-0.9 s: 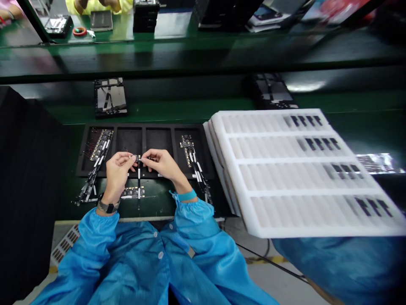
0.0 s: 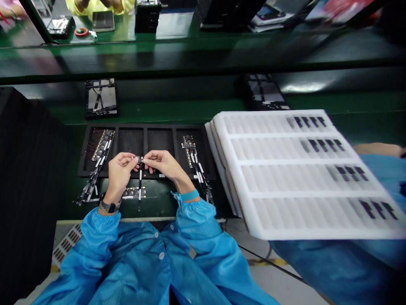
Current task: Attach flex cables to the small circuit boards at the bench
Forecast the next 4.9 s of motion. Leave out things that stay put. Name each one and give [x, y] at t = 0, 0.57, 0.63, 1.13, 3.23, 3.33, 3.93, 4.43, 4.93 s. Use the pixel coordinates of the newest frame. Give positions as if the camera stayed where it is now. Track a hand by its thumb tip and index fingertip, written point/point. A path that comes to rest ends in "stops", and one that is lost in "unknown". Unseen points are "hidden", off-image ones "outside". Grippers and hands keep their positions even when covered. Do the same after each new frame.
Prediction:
black flex cable with white labels: [140, 180] [140, 179] [140, 180] [140, 179] hidden [105, 197] stops
small black circuit board: [313, 146] [313, 146] [313, 146] [313, 146] [313, 146] [313, 146] [313, 134] outside [184, 157]
left hand: [142, 158]/[135, 157] [144, 160]/[136, 159] [144, 160]/[135, 159] [144, 159]/[136, 158] [141, 197]/[142, 187] [138, 195]/[141, 185] [136, 192]/[141, 187] [138, 192]/[144, 189] [142, 196]/[144, 188]
right hand: [141, 162]/[143, 163] [141, 164]/[143, 165] [141, 164]/[143, 165] [140, 165]/[142, 164] [401, 250]/[358, 239] outside [327, 147]/[309, 131] outside [183, 163]/[177, 151]

